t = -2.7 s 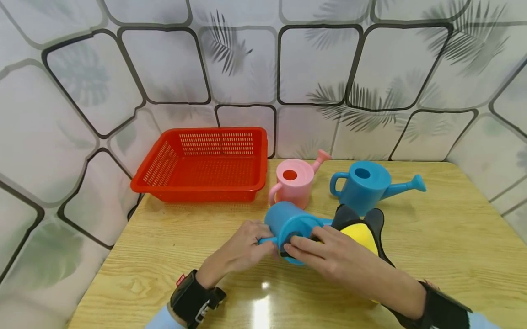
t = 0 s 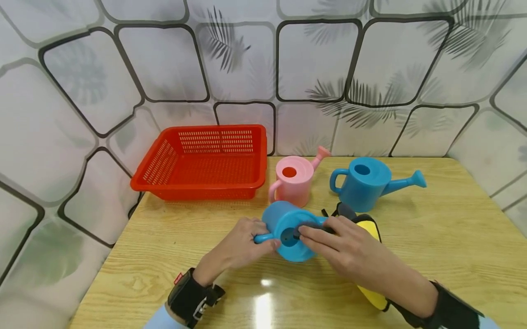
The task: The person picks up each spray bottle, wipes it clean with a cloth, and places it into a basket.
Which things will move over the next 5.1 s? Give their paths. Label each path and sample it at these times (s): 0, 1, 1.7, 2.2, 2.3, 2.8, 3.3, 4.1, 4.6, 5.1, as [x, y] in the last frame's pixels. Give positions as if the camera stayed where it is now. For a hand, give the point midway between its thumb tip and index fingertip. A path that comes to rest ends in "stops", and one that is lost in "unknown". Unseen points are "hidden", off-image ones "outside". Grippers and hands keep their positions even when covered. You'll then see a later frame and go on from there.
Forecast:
yellow and black cloth: [367, 231] [358, 233] [359, 224] [353, 216] [353, 217] [358, 218] [354, 228] [353, 230] [357, 220] [361, 221]
left hand: [269, 249] [267, 245] [273, 251] [258, 244] [258, 243] [262, 242] [263, 237] [259, 237] [260, 240] [264, 246]
right hand: [306, 244] [300, 264] [308, 241] [299, 234] [299, 235] [300, 235] [297, 253] [298, 263] [309, 248] [309, 238]

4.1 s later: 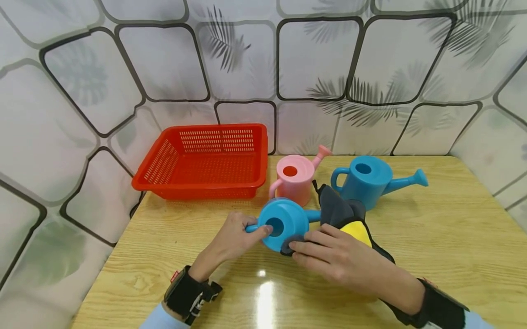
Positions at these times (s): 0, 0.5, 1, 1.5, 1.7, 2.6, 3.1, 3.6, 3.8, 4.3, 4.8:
blue watering can: [284, 224] [284, 225] [285, 228] [287, 229] [286, 228] [281, 224] [284, 224] [291, 227] [297, 229] [304, 243] [303, 248]
yellow and black cloth: [353, 229] [357, 220] [361, 220] [364, 221] [365, 221] [356, 233] [367, 273] [366, 194] [342, 223] [344, 202] [344, 208]
left hand: [260, 236] [261, 239] [265, 245] [265, 245] [263, 244] [258, 237] [262, 249] [271, 256] [277, 256] [282, 259] [281, 259]
right hand: [298, 262] [309, 247] [310, 238] [311, 235] [312, 235] [304, 261] [322, 232] [365, 142] [308, 194] [290, 217] [288, 228]

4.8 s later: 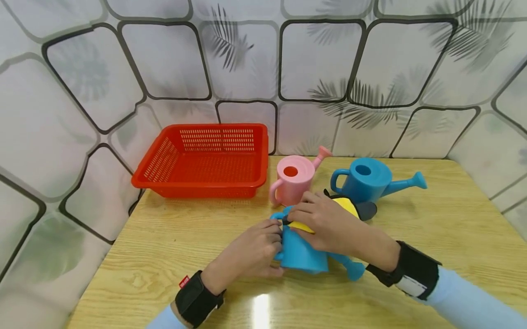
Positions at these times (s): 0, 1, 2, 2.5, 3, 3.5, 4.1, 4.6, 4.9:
blue watering can: [303, 249] [293, 225] [295, 228] [302, 242] [304, 244] [301, 243] [296, 239] [290, 233] [289, 231]
yellow and black cloth: [345, 209] [346, 226] [351, 222] [354, 213] [322, 215] [321, 216] [332, 228] [353, 226] [350, 225]
left hand: [281, 259] [276, 254] [277, 259] [279, 262] [281, 266] [279, 265] [274, 262] [270, 258] [269, 257]
right hand: [289, 228] [288, 266] [296, 253] [300, 234] [306, 216] [309, 214] [307, 236] [306, 261] [305, 269]

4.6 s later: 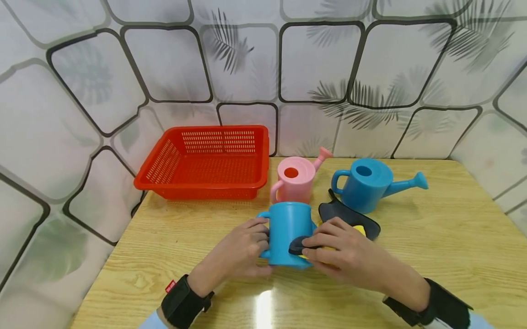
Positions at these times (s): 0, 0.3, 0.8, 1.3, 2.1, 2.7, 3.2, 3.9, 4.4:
blue watering can: [291, 234] [289, 232] [289, 231] [290, 235] [299, 244] [298, 243] [294, 237] [287, 231] [287, 231]
yellow and black cloth: [352, 226] [350, 225] [349, 225] [347, 217] [331, 225] [331, 225] [343, 213] [345, 222] [345, 223]
right hand: [306, 261] [305, 269] [303, 268] [307, 252] [321, 223] [320, 225] [320, 234] [315, 262] [313, 264]

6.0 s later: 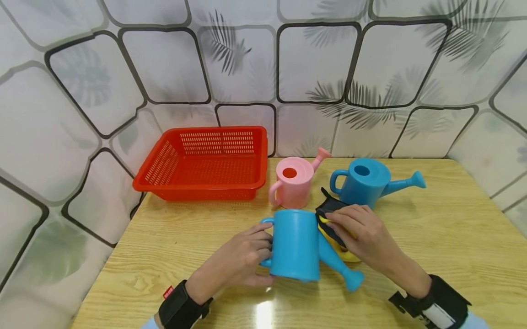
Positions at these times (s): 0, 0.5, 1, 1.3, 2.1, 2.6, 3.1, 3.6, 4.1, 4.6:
blue watering can: [295, 245] [293, 241] [288, 239] [286, 237] [282, 236] [274, 234] [278, 237] [286, 244] [244, 229] [215, 218]
yellow and black cloth: [335, 230] [335, 223] [340, 219] [340, 219] [341, 222] [342, 226] [342, 226] [341, 222] [344, 238] [344, 238]
left hand: [274, 266] [271, 265] [264, 265] [261, 263] [259, 262] [253, 259] [256, 261] [261, 270] [225, 250] [198, 238]
right hand: [327, 224] [326, 228] [322, 247] [325, 248] [327, 250] [331, 259] [328, 259] [323, 244] [341, 234] [340, 238]

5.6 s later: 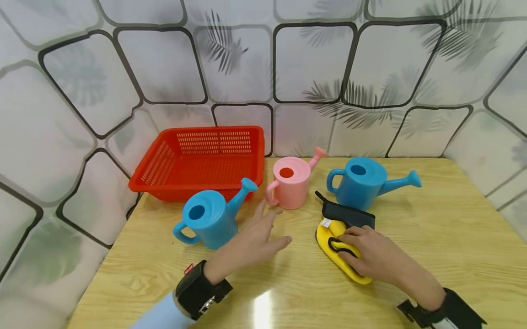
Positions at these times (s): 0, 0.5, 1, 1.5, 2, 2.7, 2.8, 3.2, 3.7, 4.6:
pink watering can: [291, 182] [295, 182] [293, 188] [297, 209] [307, 226] [304, 229] [303, 228] [305, 221] stops
yellow and black cloth: [341, 239] [341, 239] [362, 229] [384, 214] [363, 229] [362, 216] [361, 219] [358, 227] [354, 234] [353, 234]
left hand: [286, 222] [286, 207] [298, 210] [275, 197] [284, 205] [289, 205] [289, 204] [283, 207] [282, 204] [275, 209]
right hand: [336, 248] [338, 248] [385, 192] [415, 164] [310, 207] [301, 216] [299, 221] [295, 239] [293, 258] [296, 260]

